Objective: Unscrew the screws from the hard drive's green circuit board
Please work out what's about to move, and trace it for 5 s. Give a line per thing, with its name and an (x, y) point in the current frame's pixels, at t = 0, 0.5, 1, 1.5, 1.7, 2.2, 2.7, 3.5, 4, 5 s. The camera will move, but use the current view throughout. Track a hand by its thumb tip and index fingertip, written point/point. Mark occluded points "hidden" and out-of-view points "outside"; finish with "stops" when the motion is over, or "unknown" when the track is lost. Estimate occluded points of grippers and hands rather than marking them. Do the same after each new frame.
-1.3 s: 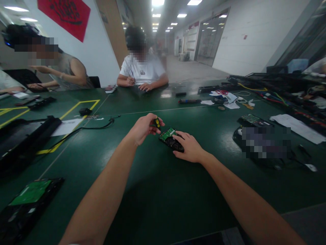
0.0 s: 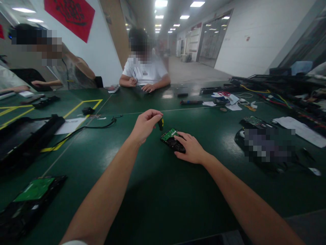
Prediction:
black and yellow screwdriver: (160, 124) (162, 120) (163, 121) (161, 120) (161, 117) (159, 117) (162, 118) (160, 118) stops

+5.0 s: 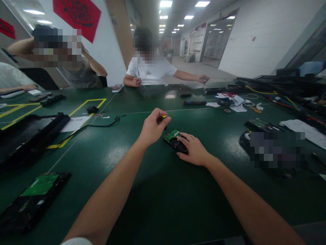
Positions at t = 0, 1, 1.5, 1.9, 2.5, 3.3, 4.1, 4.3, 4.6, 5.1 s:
black and yellow screwdriver: (163, 120) (164, 126) (165, 127) (166, 128) (165, 126) (164, 126) (169, 129) (163, 126) (167, 128) (166, 127)
left hand: (170, 119)/(167, 117) (165, 111)/(164, 122) (167, 114)/(169, 121) (169, 114)/(168, 123) (168, 112)/(170, 120) (169, 113)/(169, 120) (175, 118)/(174, 124) (168, 115)/(168, 120) (173, 118)/(174, 124) (169, 115)/(172, 122)

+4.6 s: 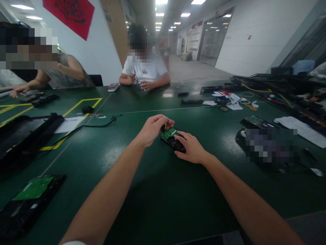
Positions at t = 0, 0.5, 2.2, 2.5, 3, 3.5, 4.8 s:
left hand: (170, 117)/(171, 123) (166, 114)/(168, 120) (167, 115)/(168, 121) (163, 114)/(165, 118) (165, 115)/(165, 120) (164, 116)/(165, 116) (162, 114)/(165, 118)

